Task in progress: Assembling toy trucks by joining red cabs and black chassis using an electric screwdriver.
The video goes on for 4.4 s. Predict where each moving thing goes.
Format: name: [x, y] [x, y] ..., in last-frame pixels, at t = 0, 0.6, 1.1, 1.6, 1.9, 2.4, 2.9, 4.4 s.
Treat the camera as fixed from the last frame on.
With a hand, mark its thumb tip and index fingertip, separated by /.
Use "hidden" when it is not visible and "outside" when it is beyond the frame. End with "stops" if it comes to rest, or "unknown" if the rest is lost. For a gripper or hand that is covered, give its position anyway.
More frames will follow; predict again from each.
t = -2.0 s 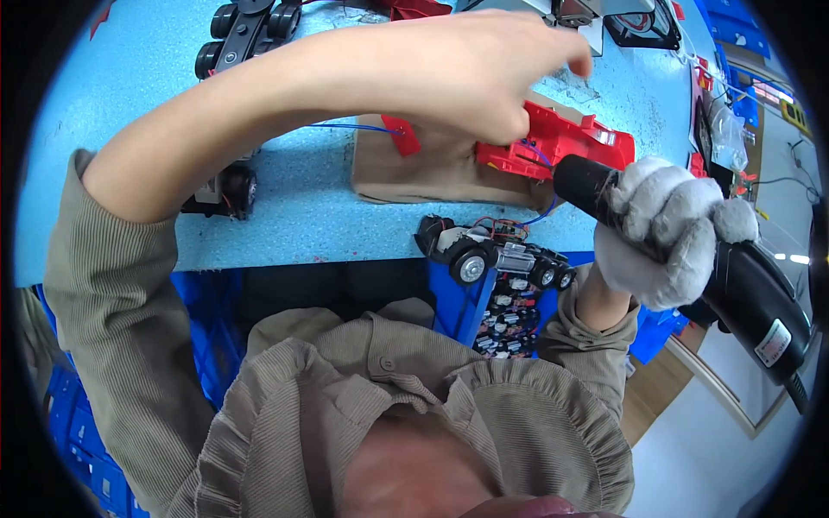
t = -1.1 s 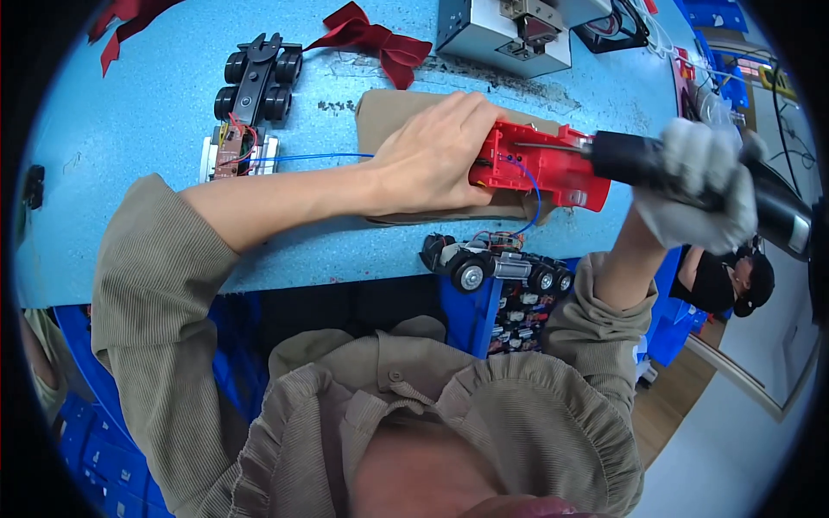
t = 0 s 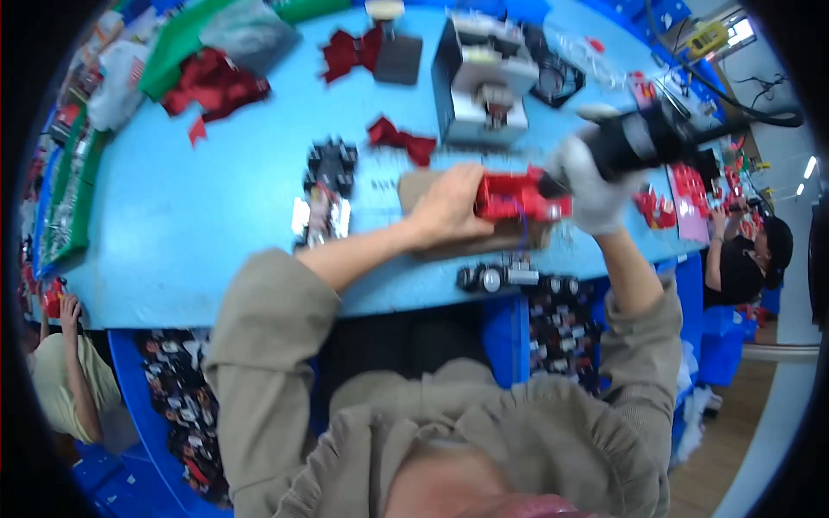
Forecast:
black electric screwdriver: [628, 142] [583, 219] [578, 200] stops
red toy truck cab: [521, 197] [541, 214] [285, 203] [186, 243] [94, 200] stops
black wheeled truck chassis: [516, 277] [516, 277] [412, 335] [246, 275] [117, 208] stops
black wheeled truck chassis: [325, 194] [325, 194] [325, 194] [325, 194] [325, 196] [407, 137] [493, 280] [508, 262]
red toy truck cab: [654, 207] [654, 207] [654, 207] [654, 207] [654, 207] [654, 207] [654, 207] [537, 217]
left hand: [490, 220]/[489, 180] [510, 221]/[504, 169] [240, 268]/[244, 219] [207, 287]/[211, 263] [241, 246]/[218, 199] [384, 208]/[369, 158] [451, 213]/[467, 175] [505, 189]/[512, 176]
right hand: [570, 139]/[584, 110] [597, 235]/[594, 219] [496, 334]/[499, 324] [271, 329]/[249, 327] [332, 268]/[322, 254] [494, 179]/[487, 157] [542, 298]/[549, 276] [549, 216]/[562, 161]

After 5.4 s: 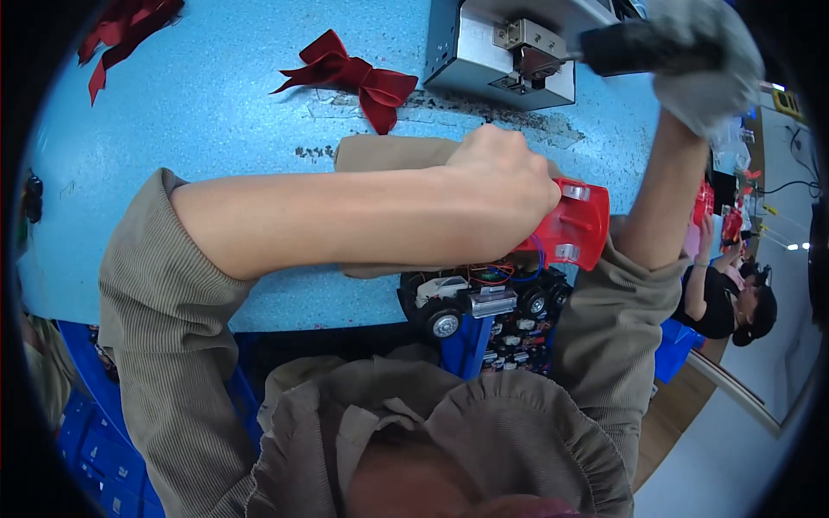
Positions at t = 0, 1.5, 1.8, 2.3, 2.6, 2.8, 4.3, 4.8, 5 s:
black electric screwdriver: [674, 49] [668, 292] [667, 290] [657, 302] [656, 322] [712, 290] [696, 199] [669, 127] [662, 120]
red toy truck cab: [563, 223] [568, 208] [568, 206] [529, 202] [527, 200] [520, 209] stops
left hand: [492, 222]/[509, 199] [503, 224]/[518, 193] [500, 222]/[518, 192] [491, 211]/[509, 180] [489, 242]/[505, 157] [477, 236]/[499, 157] [475, 234]/[500, 166] [477, 229]/[493, 159] [475, 228]/[495, 153]
right hand: [731, 41]/[707, 45] [693, 309]/[755, 255] [696, 308]/[756, 257] [646, 313]/[702, 298] [612, 323]/[679, 304] [736, 317]/[759, 286] [668, 175]/[692, 145] [642, 97]/[655, 84] [635, 86]/[649, 84]

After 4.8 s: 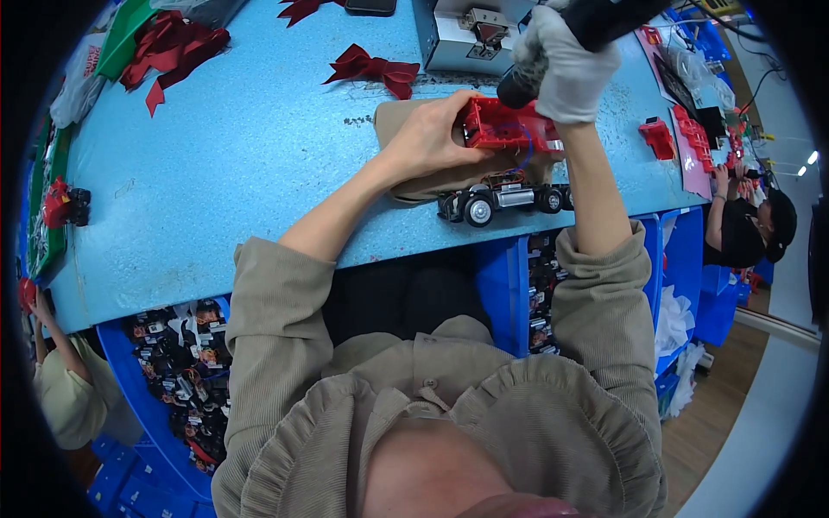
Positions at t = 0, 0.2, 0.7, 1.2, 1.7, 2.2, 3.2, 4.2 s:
black electric screwdriver: [576, 32] [569, 30] [551, 43] [564, 59] [584, 128] [587, 159] stops
black wheeled truck chassis: [505, 201] [505, 201] [505, 201] [505, 201] [505, 201] [504, 217] [83, 152] [83, 152]
red toy truck cab: [512, 126] [513, 126] [510, 128] [511, 129] [513, 123] [511, 122] [63, 149] [63, 149]
left hand: [487, 156]/[484, 105] [486, 157]/[484, 102] [488, 156]/[482, 105] [489, 158]/[485, 102] [492, 158]/[486, 103] [482, 157]/[475, 97] [190, 190]/[202, 147] [495, 170]/[486, 94]
right hand: [535, 14]/[541, 6] [528, 10]/[539, 8] outside [540, 10]/[549, 9] [579, 137]/[588, 119] [537, 217]/[552, 196] [640, 147]/[647, 137] [668, 164]/[657, 135]

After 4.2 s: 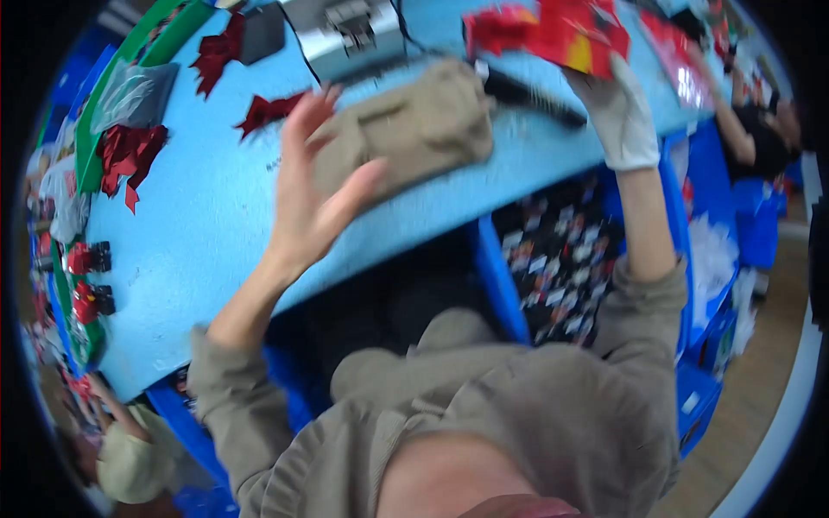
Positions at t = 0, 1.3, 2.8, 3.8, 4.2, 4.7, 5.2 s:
black electric screwdriver: [531, 97] [531, 97] [630, 6] outside [485, 53] [479, 58] [417, 56]
red toy truck cab: [579, 32] [401, 122] [429, 93] [431, 96] [421, 90] [436, 90] [383, 100]
black wheeled truck chassis: hidden [568, 217] [417, 198] stops
left hand: [378, 166]/[333, 97] [462, 242]/[442, 154] [399, 109]/[400, 97] [403, 122]/[408, 102] [401, 130]/[398, 104] [416, 133]/[422, 101] [380, 137]/[394, 78]
right hand: [615, 67]/[592, 39] [667, 196]/[654, 173] outside unknown

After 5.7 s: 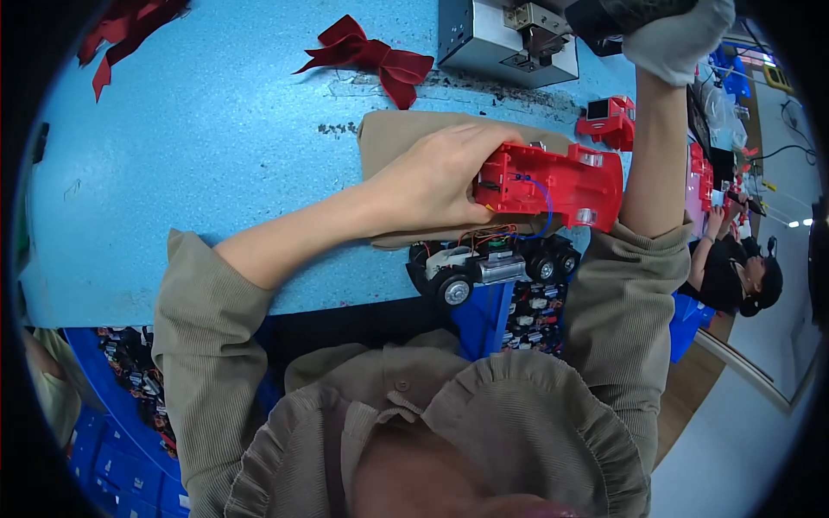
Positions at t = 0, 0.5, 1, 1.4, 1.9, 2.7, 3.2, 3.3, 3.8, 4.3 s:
black electric screwdriver: [641, 10] [691, 212] [690, 192] [765, 263] [597, 183] [588, 190] stops
red toy truck cab: [547, 184] [546, 181] [534, 173] [542, 171] [539, 163] [127, 153] hidden hidden hidden hidden
black wheeled truck chassis: [492, 265] [492, 265] [492, 265] [492, 265] [492, 265] [194, 200] [56, 159] stops
red toy truck cab: [607, 123] [607, 123] [607, 123] [607, 123] [607, 123] [607, 123] [607, 123] [615, 117] [649, 241] [554, 139]
left hand: [494, 209]/[520, 144] [506, 205]/[523, 142] [494, 201]/[521, 136] [508, 206]/[534, 140] [509, 227]/[522, 143] [128, 246]/[137, 205] [201, 251]/[214, 212] [227, 239]/[248, 200] [577, 318]/[589, 257] [539, 167]/[546, 98]

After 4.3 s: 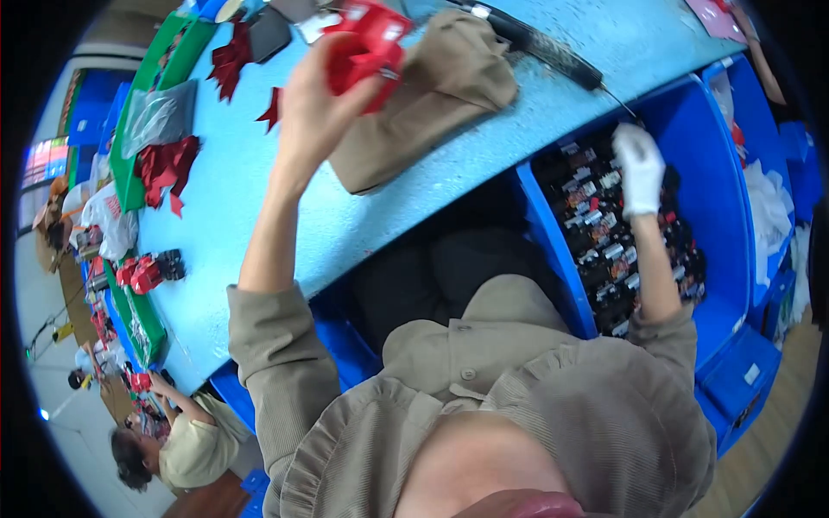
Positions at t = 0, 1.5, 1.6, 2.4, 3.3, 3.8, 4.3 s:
black electric screwdriver: [544, 49] [544, 49] [544, 49] [544, 49] outside outside outside
red toy truck cab: [367, 49] [384, 67] stops
black wheeled truck chassis: hidden [520, 213] [497, 226] [462, 150] [447, 154] stops
left hand: [374, 72]/[343, 39] [458, 203]/[459, 156] [444, 207]/[442, 172] [301, 148]/[303, 134] [335, 141]/[331, 135] [336, 131]/[337, 128] [321, 133]/[320, 128]
right hand: [618, 141]/[621, 128] [653, 190]/[648, 114] [621, 192]/[619, 115] [540, 137]/[516, 104] outside unknown

